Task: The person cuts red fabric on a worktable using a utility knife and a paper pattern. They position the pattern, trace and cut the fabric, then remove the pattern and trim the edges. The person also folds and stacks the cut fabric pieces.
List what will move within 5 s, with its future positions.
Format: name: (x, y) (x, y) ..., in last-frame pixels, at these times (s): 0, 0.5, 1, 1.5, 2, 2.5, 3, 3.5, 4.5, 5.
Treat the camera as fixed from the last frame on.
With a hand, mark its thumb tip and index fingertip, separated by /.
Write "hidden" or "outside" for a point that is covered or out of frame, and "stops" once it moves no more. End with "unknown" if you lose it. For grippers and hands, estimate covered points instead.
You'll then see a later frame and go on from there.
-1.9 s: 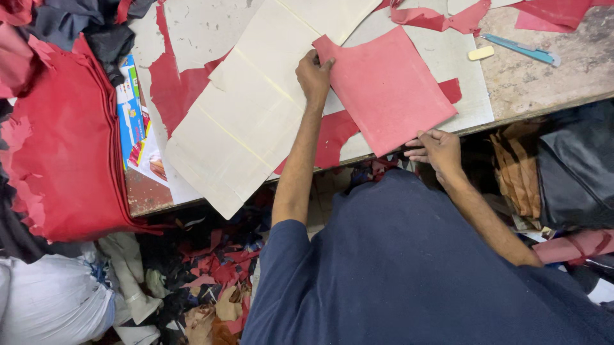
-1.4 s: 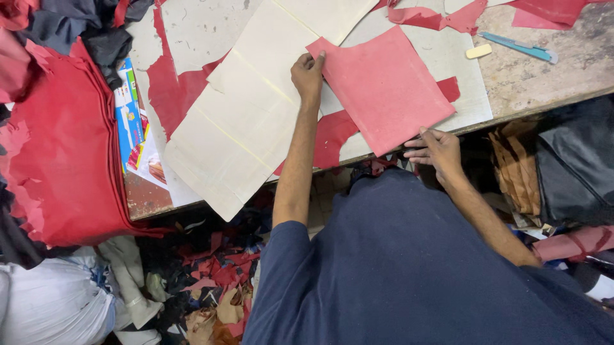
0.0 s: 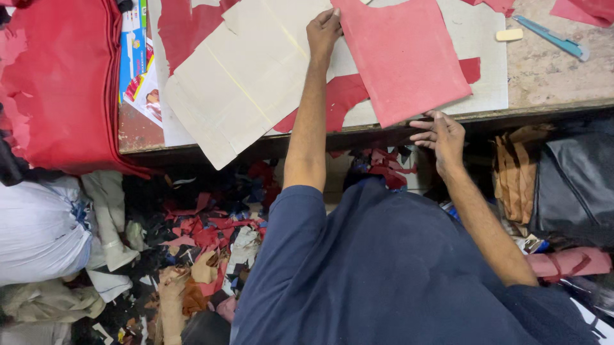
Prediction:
pink-red cut fabric panel: (405, 58) (404, 58) (404, 57) (404, 57) (404, 59) (405, 58) outside outside outside outside
long cream paper pattern: (251, 72) (251, 72) (251, 72) (251, 72) (251, 72) (251, 72) (251, 72) (251, 72) (251, 72) outside
ragged red fabric remnant: (190, 27) (190, 27) (190, 27) (190, 27) (190, 27) (190, 27) (190, 27) (197, 24) (188, 11) (201, 23)
left hand: outside outside/(345, 3) outside/(344, 3) outside (346, 3)/(343, 2) (346, 11)/(343, 9) (343, 17)/(342, 14) outside outside (254, 32)/(231, 12)
right hand: (440, 112)/(425, 113) (440, 112)/(423, 113) (440, 111)/(423, 113) (439, 113)/(423, 115) (441, 112)/(425, 116) (428, 105)/(427, 111) outside outside unknown

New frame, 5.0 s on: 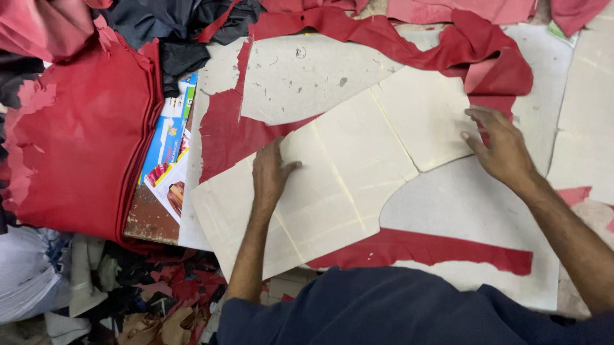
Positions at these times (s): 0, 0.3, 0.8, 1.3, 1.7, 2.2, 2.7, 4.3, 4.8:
long cream paper pattern: (341, 168) (342, 172) (361, 194) (459, 277) outside hidden hidden hidden hidden
ragged red fabric remnant: (245, 136) (245, 136) (245, 136) (245, 136) (245, 136) (245, 136) (294, 137) (306, 167) hidden
left hand: (304, 165)/(285, 140) (319, 167)/(298, 154) (308, 216)/(295, 191) outside (385, 309)/(362, 275) (346, 297)/(330, 274) (244, 229)/(216, 214) (305, 189)/(318, 181) unknown
right hand: (464, 135)/(467, 108) (429, 177)/(430, 147) (436, 249)/(434, 223) (475, 270)/(452, 246) outside (603, 262)/(611, 237) (463, 192)/(465, 185) (363, 229)/(361, 204) (375, 245)/(392, 227)

